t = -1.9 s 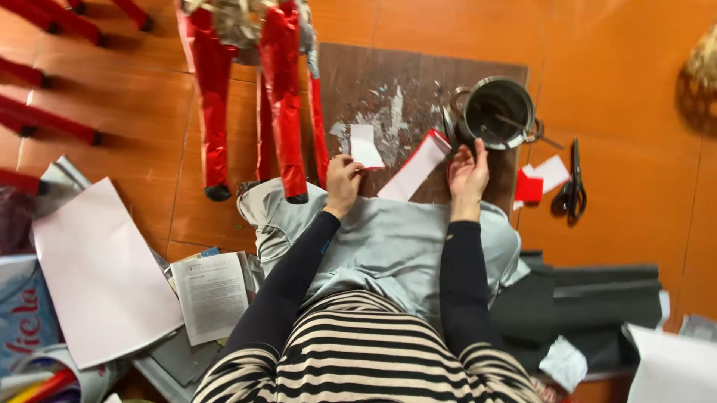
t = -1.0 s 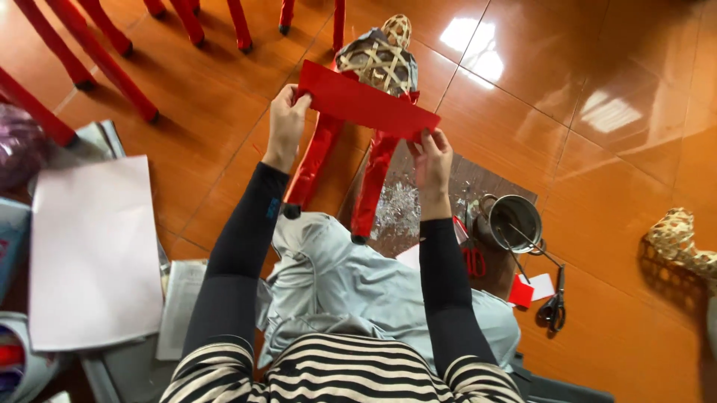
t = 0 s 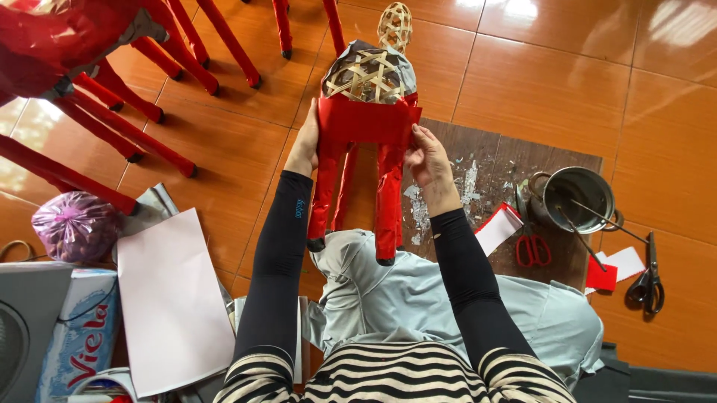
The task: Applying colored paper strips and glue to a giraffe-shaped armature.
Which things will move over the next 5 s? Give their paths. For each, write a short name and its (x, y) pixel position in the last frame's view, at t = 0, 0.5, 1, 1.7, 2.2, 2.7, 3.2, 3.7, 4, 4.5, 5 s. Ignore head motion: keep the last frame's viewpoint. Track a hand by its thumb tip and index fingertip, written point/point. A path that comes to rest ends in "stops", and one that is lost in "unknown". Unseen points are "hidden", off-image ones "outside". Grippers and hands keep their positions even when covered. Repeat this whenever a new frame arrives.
red paper strip with white back: (367, 121) (374, 117) (372, 117) (357, 83) stops
red paper strip with white back: hidden hidden hidden hidden (486, 216) (486, 213) (429, 202) (433, 199) (430, 198) (422, 195) (420, 200)
stack of red and white paper strips: (496, 229) (496, 229) (496, 229) (491, 206) (493, 215) (493, 212) (447, 201) (444, 190) stops
wooden glue brush: (583, 241) (583, 241) (583, 241) (583, 241) (583, 241) (583, 241) (580, 199) (546, 192) (540, 187) (450, 192) (429, 193)
left hand: (313, 101)/(336, 103) (318, 99)/(342, 101) (321, 102)/(346, 110) (340, 213)/(356, 216) (454, 230)/(449, 220) (454, 233)/(449, 225) (424, 225)/(422, 218) (421, 215)/(420, 211) (420, 211)/(418, 211) (419, 205)/(417, 206) (419, 222)/(423, 219)
right hand: (417, 126)/(415, 126) (422, 132)/(427, 101) (417, 129)/(420, 104) (471, 210)/(473, 208) (482, 226)/(488, 222) (475, 230)/(480, 222) (573, 225)/(580, 213) (528, 220)/(527, 222) (523, 214)/(511, 216) (468, 217)/(466, 209) (446, 222)/(441, 211)

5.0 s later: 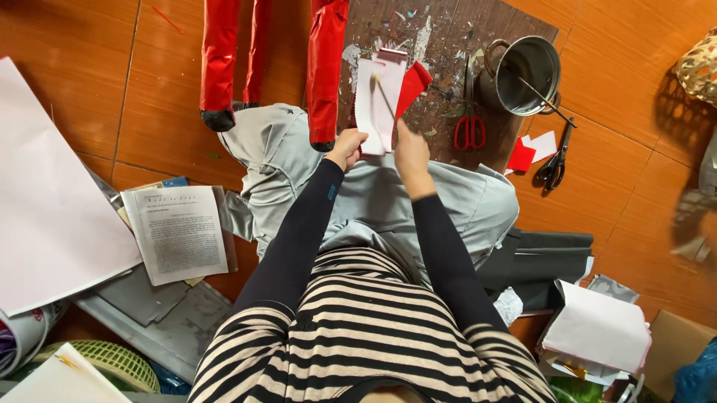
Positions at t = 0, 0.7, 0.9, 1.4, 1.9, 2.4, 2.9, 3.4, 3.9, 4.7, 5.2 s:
red paper strip with white back: (372, 106) (375, 103) (377, 103) (379, 103) (375, 105) (377, 138) (394, 130) (318, 1) outside outside outside
wooden glue brush: (388, 103) (402, 174) (430, 158) (400, 81) (538, 91) (553, 138) stops
left hand: (369, 134)/(374, 130) (365, 123)/(375, 125) (366, 125)/(378, 126) (366, 125)/(378, 128) (364, 125)/(376, 128) (359, 122)/(376, 126) (385, 130)/(384, 120) outside outside outside outside
right hand: (402, 137)/(398, 123) (418, 203)/(415, 194) (439, 185)/(435, 173) (402, 111)/(395, 98) (511, 120)/(519, 109) (397, 151)/(397, 144) (397, 133)/(405, 101) (417, 25)/(412, 20) outside outside outside

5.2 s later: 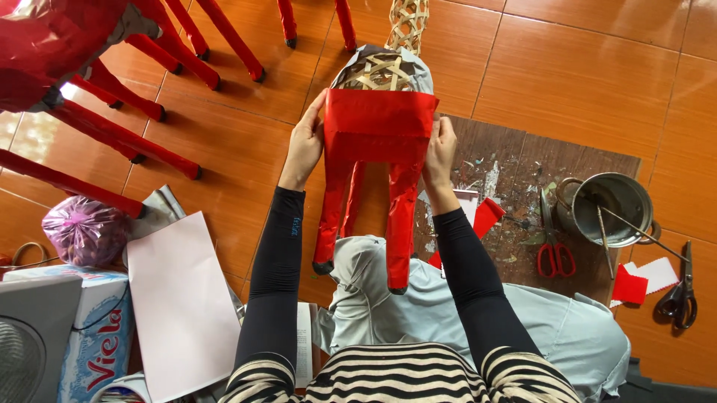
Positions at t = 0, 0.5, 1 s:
left hand: (325, 119)/(324, 91) (318, 122)/(327, 98) (316, 123)/(320, 106)
right hand: (439, 114)/(423, 130) (438, 133)/(436, 102) (427, 141)/(429, 105)

